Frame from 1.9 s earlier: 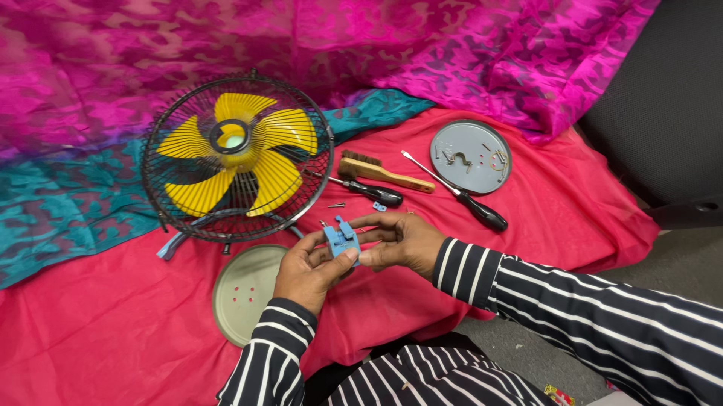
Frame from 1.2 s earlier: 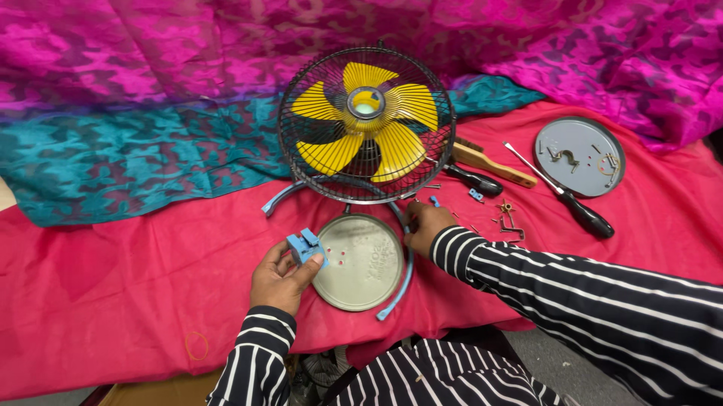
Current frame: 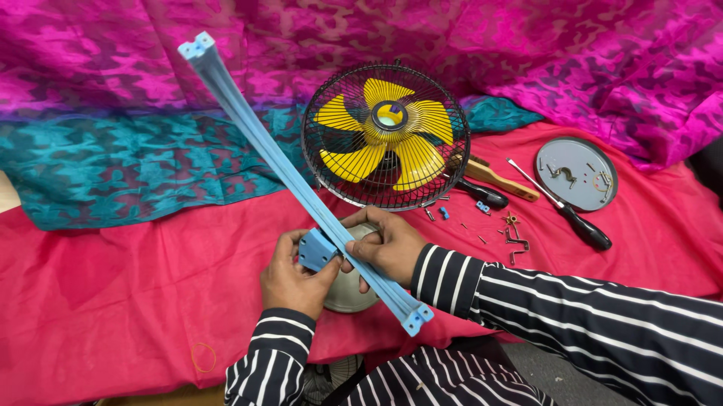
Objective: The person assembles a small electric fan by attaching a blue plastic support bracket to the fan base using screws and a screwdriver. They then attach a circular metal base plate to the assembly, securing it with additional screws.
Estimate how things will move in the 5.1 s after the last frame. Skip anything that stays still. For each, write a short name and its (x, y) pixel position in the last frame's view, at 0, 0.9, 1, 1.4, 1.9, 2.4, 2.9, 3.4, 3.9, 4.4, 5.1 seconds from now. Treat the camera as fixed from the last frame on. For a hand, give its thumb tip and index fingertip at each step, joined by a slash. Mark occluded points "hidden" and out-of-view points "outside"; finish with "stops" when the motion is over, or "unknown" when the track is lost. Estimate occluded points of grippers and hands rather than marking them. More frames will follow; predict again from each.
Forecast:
small blue plastic mounting block: (315, 250) (348, 241) (352, 241) (372, 244) (376, 238) (382, 236) (377, 256) (378, 262) (381, 264) (389, 246) hidden
curved blue plastic support bracket: (331, 226) (372, 229) (374, 230) (395, 230) (403, 227) (401, 225) (408, 233) (413, 234) (412, 239) (421, 225) (412, 220)
left hand: (338, 258)/(311, 237) (373, 250)/(349, 220) (379, 248)/(355, 216) (396, 251)/(372, 219) (403, 249)/(376, 222) (404, 255)/(381, 224) (396, 263)/(389, 243) (387, 249)/(399, 237) (395, 234)/(399, 232) (368, 196)/(396, 230) (370, 195)/(393, 208)
right hand: (349, 245)/(342, 229) (389, 247)/(383, 249) (396, 249)/(387, 238) (412, 250)/(392, 238) (412, 245)/(393, 238) (413, 246)/(404, 232) (422, 252)/(404, 249) (431, 254)/(408, 251) (433, 251)/(406, 251) (430, 241)/(413, 238) (416, 238)/(409, 232)

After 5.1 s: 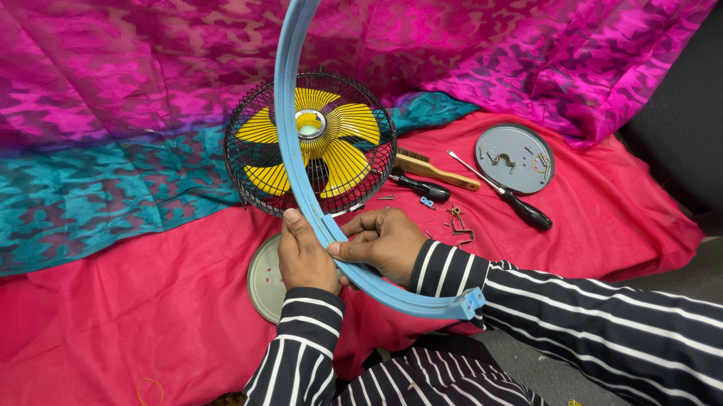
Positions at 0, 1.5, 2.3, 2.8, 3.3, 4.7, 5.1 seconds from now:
small blue plastic mounting block: hidden (328, 256) (299, 234) (308, 231) hidden (320, 235) (325, 239)
curved blue plastic support bracket: (327, 233) (320, 217) (307, 215) (318, 224) (318, 228) (328, 223) (324, 211)
left hand: (288, 212)/(320, 220) (296, 209)/(320, 218) (267, 200)/(296, 192) (260, 192)/(327, 211) (269, 197)/(322, 223) (279, 189)/(324, 201) (272, 194)/(326, 195)
right hand: (338, 248)/(337, 242) (335, 232)/(333, 231) (328, 225)/(325, 221) (330, 241)/(327, 235) (329, 247)/(329, 246) (341, 241)/(341, 236) (344, 224)/(342, 217)

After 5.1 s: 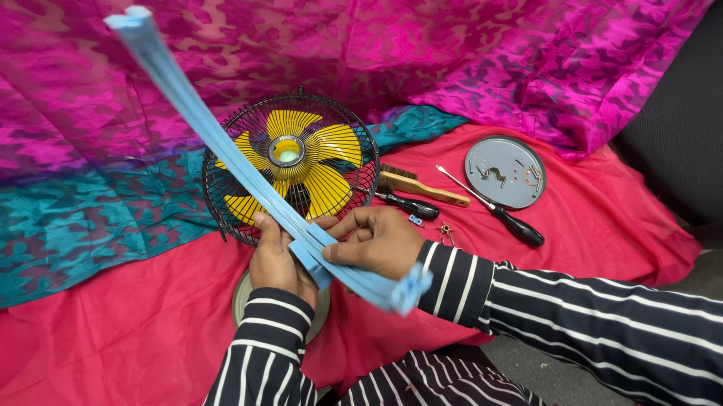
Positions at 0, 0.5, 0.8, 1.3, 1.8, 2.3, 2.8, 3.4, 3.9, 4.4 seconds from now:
small blue plastic mounting block: (311, 263) (308, 265) (315, 263) (327, 261) (330, 267) (331, 277) (317, 258) (313, 258) (310, 257) (320, 255)
curved blue plastic support bracket: (308, 236) (309, 247) (313, 253) (327, 248) (334, 242) (334, 250) (325, 251) (330, 259) (307, 238) (308, 232)
left hand: (256, 219)/(312, 218) (247, 217)/(308, 228) (259, 220)/(314, 241) (267, 215)/(322, 233) (279, 214)/(332, 224) (303, 209)/(321, 227) (266, 200)/(317, 236) (271, 209)/(317, 234) (235, 206)/(297, 219) (242, 205)/(301, 227)
right hand: (327, 251)/(327, 242) (328, 262)/(328, 254) (328, 272)/(332, 263) (326, 300)/(350, 251) (329, 262)/(346, 248) (330, 275)/(355, 264) (329, 298)/(349, 261) (325, 303)/(342, 255) (367, 268)/(325, 228) (382, 229)/(380, 243)

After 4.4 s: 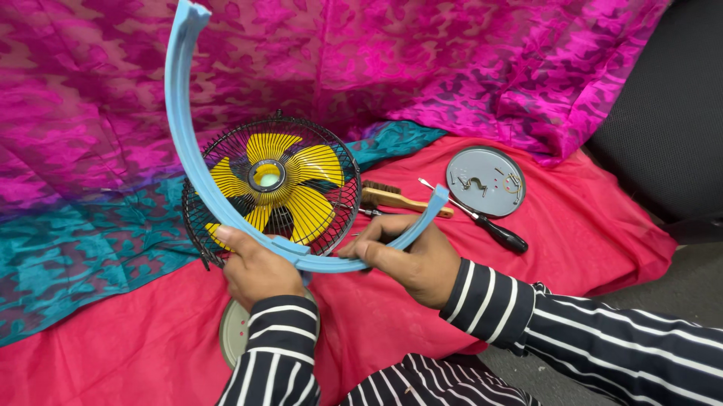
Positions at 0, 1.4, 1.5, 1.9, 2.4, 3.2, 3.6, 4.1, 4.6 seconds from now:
small blue plastic mounting block: (303, 274) (310, 293) (310, 298) (351, 301) (300, 306) (335, 256) (363, 252) (364, 258) (353, 262)
curved blue plastic support bracket: (288, 253) (311, 275) (309, 279) (325, 283) (294, 292) (334, 236) (360, 227) (358, 235) (342, 243)
left hand: (220, 230)/(283, 247) (203, 254)/(256, 236) (197, 257)/(251, 239) (181, 265)/(239, 247) (191, 261)/(245, 245) (260, 232)/(307, 228) (262, 224)/(361, 205) (332, 195)/(363, 218) (317, 216)/(346, 225)
right hand: (360, 245)/(359, 259) (406, 233)/(443, 275) (401, 226)/(438, 270) (354, 243)/(390, 284) (347, 253)/(393, 288) (360, 263)/(356, 251) (389, 256)/(369, 234) (391, 260)/(366, 243) (376, 263)/(372, 276)

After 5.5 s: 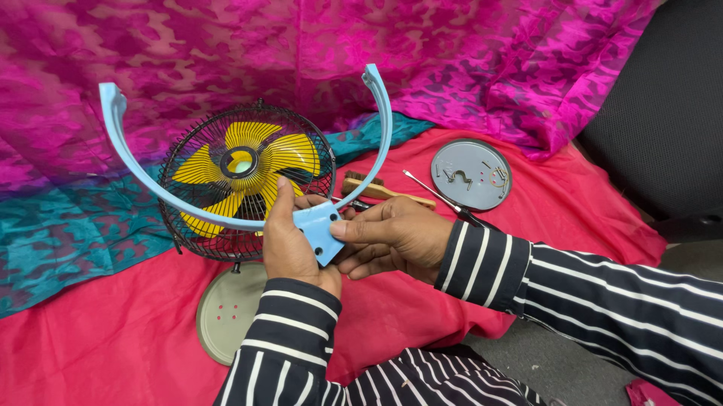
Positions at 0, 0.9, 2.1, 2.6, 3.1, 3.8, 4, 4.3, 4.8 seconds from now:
small blue plastic mounting block: (320, 232) (306, 208) (108, 337) (171, 326) (207, 316) (251, 305) (262, 302) stops
curved blue plastic support bracket: (313, 213) (295, 190) (83, 325) (150, 301) (154, 303) (223, 279) (227, 276) (233, 273) (250, 266)
small metal screw: hidden hidden hidden (327, 238) (331, 246) hidden hidden hidden (349, 230)
left hand: (277, 183)/(308, 204) (263, 157)/(315, 159) (15, 305)/(68, 321) (172, 308)/(157, 328) (245, 279)/(201, 263) (306, 245)/(310, 237) (308, 250)/(312, 243) (323, 237)/(317, 241) (345, 232)/(341, 232)
right hand: (339, 226)/(334, 250) (436, 252)/(435, 253) (317, 254)/(297, 240) (330, 231)/(330, 228) (342, 240)/(341, 243) (328, 233)/(323, 247) (328, 236)/(326, 259) (330, 233)/(334, 256) (355, 221)/(356, 246)

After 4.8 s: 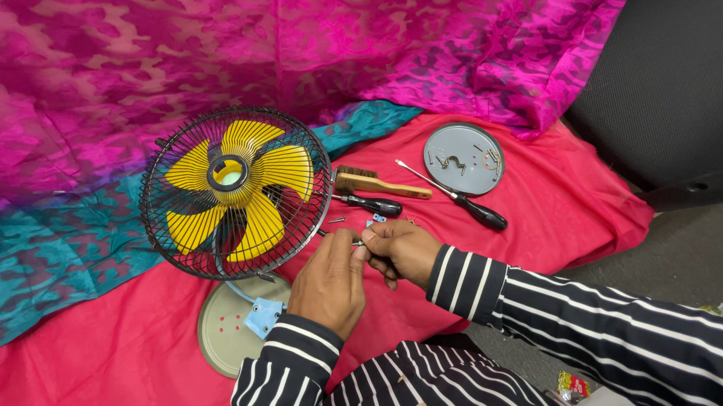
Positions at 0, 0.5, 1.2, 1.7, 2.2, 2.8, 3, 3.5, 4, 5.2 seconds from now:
small blue plastic mounting block: (264, 317) (264, 317) (264, 317) (264, 317) (264, 317) (264, 317) (264, 317) (261, 325) (282, 316) (259, 340)
curved blue plastic support bracket: (255, 301) (292, 285) (294, 284) (290, 285) (289, 291) (279, 300) (266, 303) (268, 311) (284, 306) (263, 327)
small metal screw: (357, 241) (393, 221) (431, 201) hidden hidden hidden hidden (395, 222) (352, 267) (410, 227)
left hand: (358, 249)/(352, 249) (382, 247)/(379, 247) (395, 228)/(386, 224) (383, 247)/(370, 229) (377, 260)/(372, 253) (355, 274)/(347, 275) (333, 283)/(320, 287) (278, 326)/(238, 328) (274, 330)/(275, 320) (245, 331)/(260, 329)
right hand: (363, 232)/(366, 258) (389, 245)/(395, 266) (435, 206)/(440, 210) (447, 183)/(447, 176) (446, 164)/(449, 150) (420, 172)/(422, 167) (402, 214)/(385, 210) (408, 221)/(405, 217) (366, 266)/(359, 262) (418, 231)/(416, 228)

